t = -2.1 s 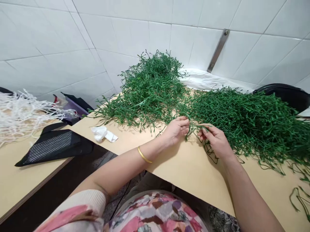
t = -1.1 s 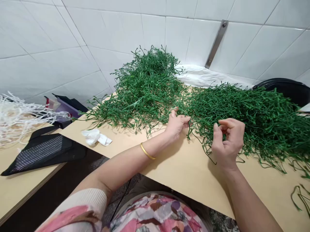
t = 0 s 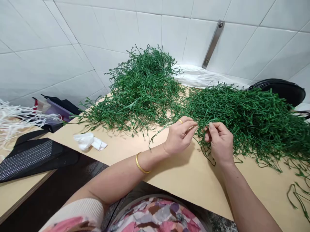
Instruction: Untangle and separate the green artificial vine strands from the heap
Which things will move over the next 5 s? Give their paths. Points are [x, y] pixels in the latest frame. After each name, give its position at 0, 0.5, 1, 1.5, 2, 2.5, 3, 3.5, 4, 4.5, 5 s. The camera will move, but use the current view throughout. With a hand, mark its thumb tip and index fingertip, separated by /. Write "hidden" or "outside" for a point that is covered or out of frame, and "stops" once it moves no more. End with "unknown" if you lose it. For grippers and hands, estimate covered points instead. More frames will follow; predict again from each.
green artificial vine strands: [198, 130] [197, 131] [197, 135] [195, 135] [193, 133] [191, 132] [190, 137] [189, 138] [189, 137] [190, 137] [181, 137]
left hand: [196, 128]/[199, 129] [193, 128]/[197, 130] [196, 128]/[195, 124] [196, 128]/[194, 132] [193, 124]/[193, 130] [193, 122]/[190, 128] [195, 130]/[192, 133] [196, 133]/[193, 135] [197, 133]/[193, 135] [199, 136]/[196, 136] [197, 128]/[189, 130]
right hand: [209, 124]/[208, 129] [207, 125]/[205, 128] [204, 125]/[203, 129] [203, 126]/[200, 129] [198, 131]/[195, 126] [200, 131]/[194, 127] [197, 134]/[191, 130] [197, 134]/[192, 129] [196, 133]/[199, 141] [199, 131]/[199, 143] [229, 122]/[225, 127]

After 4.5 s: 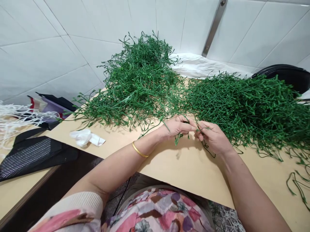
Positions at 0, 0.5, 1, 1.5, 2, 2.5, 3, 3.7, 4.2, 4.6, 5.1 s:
green artificial vine strands: [189, 130] [180, 130] [181, 130] [185, 131] [190, 133] [192, 134] [187, 129] [187, 129] [186, 130] [177, 129] [181, 124]
left hand: [197, 129]/[194, 129] [196, 120]/[188, 122] [196, 124]/[189, 125] [195, 123]/[190, 125] [197, 127]/[195, 131] [197, 129]/[196, 133] [196, 122]/[192, 125] [196, 122]/[191, 124] [196, 124]/[190, 125] [192, 118]/[188, 121] [182, 106]/[193, 115]
right hand: [198, 123]/[198, 135] [229, 112]/[225, 118] [191, 133]/[187, 128] [194, 123]/[191, 125] [197, 126]/[195, 131] [203, 128]/[201, 130] [192, 127]/[193, 121] [195, 127]/[194, 119] [195, 127]/[191, 128] [242, 109]/[234, 118] [206, 113]/[202, 115]

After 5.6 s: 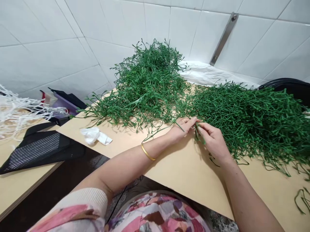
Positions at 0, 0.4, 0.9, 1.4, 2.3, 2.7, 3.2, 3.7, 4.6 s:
green artificial vine strands: [196, 130] [199, 131] [196, 132] [195, 134] [195, 133] [195, 130] [199, 134] [190, 127] [192, 126]
left hand: [198, 118]/[201, 124] [204, 128]/[199, 127] [201, 124]/[194, 129] [200, 132]/[197, 133] [203, 131]/[201, 134] [200, 121]/[196, 127] [201, 120]/[196, 127] [191, 113]/[195, 120] [194, 115]/[194, 123]
right hand: [198, 128]/[192, 128] [204, 126]/[202, 132] [202, 128]/[204, 135] [201, 128]/[197, 132] [205, 122]/[203, 124] [199, 126]/[202, 129] [207, 127]/[208, 134] [219, 124]/[218, 116] [220, 123]/[215, 124]

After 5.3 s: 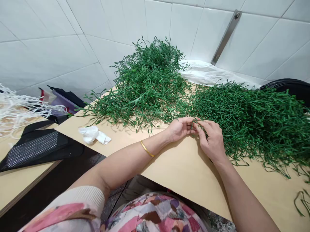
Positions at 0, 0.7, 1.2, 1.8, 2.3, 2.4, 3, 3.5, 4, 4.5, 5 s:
green artificial vine strands: [196, 125] [198, 126] [197, 127] [199, 128] [198, 128] [199, 128] [201, 130] [199, 129] [194, 130] [192, 129] [201, 130]
left hand: [193, 122]/[199, 120] [197, 129]/[195, 127] [199, 127]/[196, 131] [200, 131]/[194, 135] [197, 129]/[195, 133] [199, 129]/[196, 134] [195, 117]/[199, 120] [198, 116]/[207, 133] [193, 117]/[197, 120] [191, 120]/[195, 118] [202, 122]/[202, 127]
right hand: [198, 129]/[196, 124] [197, 129]/[197, 124] [199, 132]/[195, 127] [202, 129]/[200, 135] [199, 128]/[200, 134] [201, 127]/[202, 134] [208, 122]/[206, 127] [196, 128]/[197, 130] [195, 129]/[196, 133] [193, 130]/[191, 134] [210, 126]/[208, 122]

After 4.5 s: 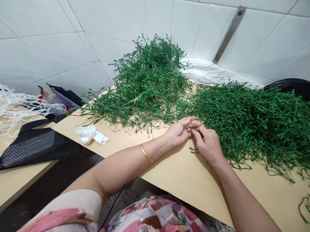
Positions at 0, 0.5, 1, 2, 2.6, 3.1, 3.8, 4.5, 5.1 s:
green artificial vine strands: [193, 130] [202, 131] [195, 133] [198, 125] [201, 132] [201, 129] [196, 129] [193, 128] [194, 129]
left hand: [192, 120]/[195, 119] [203, 123]/[204, 128] [198, 134]/[193, 138] [196, 122]/[190, 122] [200, 126]/[197, 127] [198, 123]/[194, 125] [195, 122]/[190, 122] [194, 127]/[189, 123] [195, 129]/[189, 124]
right hand: [194, 132]/[192, 135] [212, 127]/[209, 123] [191, 123]/[188, 114] [215, 113]/[211, 112] [205, 128]/[203, 126] [208, 128]/[209, 119] [201, 130]/[198, 127] [198, 134]/[192, 124] [199, 133]/[194, 125]

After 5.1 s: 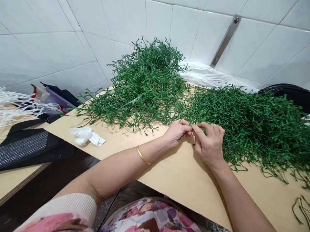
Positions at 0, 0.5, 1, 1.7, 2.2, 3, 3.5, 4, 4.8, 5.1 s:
green artificial vine strands: [192, 131] [193, 132] [196, 136] [195, 132] [193, 129] [192, 130] [191, 133] [192, 131] [191, 132] [190, 136]
left hand: [193, 131]/[187, 126] [193, 131]/[187, 127] [198, 132]/[191, 129] [198, 127]/[192, 127] [193, 123]/[190, 124] [195, 123]/[188, 125] [198, 124]/[190, 128] [196, 124]/[188, 128] [194, 124]/[188, 125] [192, 127]/[188, 127]
right hand: [197, 135]/[192, 127] [195, 133]/[195, 131] [199, 133]/[197, 133] [198, 133]/[198, 134] [197, 131]/[195, 130] [195, 133]/[194, 129] [193, 132]/[196, 135] [192, 134]/[194, 139] [194, 130]/[192, 137] [192, 132]/[198, 142]

